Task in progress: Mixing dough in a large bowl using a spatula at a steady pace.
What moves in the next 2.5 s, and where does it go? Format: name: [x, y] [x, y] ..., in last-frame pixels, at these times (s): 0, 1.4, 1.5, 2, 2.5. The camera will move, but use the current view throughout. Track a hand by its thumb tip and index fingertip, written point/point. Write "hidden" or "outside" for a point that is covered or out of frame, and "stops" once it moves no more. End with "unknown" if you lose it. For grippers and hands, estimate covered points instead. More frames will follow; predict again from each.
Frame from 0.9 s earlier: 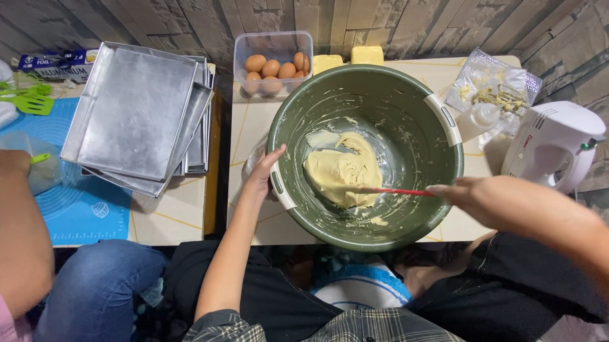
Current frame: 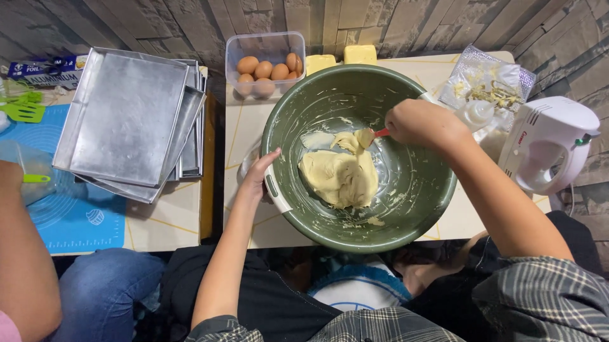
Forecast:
red-handled spatula: [378, 134] [354, 149] [368, 146] [394, 131] [338, 140]
right hand: [388, 127]/[404, 133] [399, 157]/[397, 154] [410, 150]/[410, 147] [424, 131]/[435, 144] [364, 142]/[362, 143]

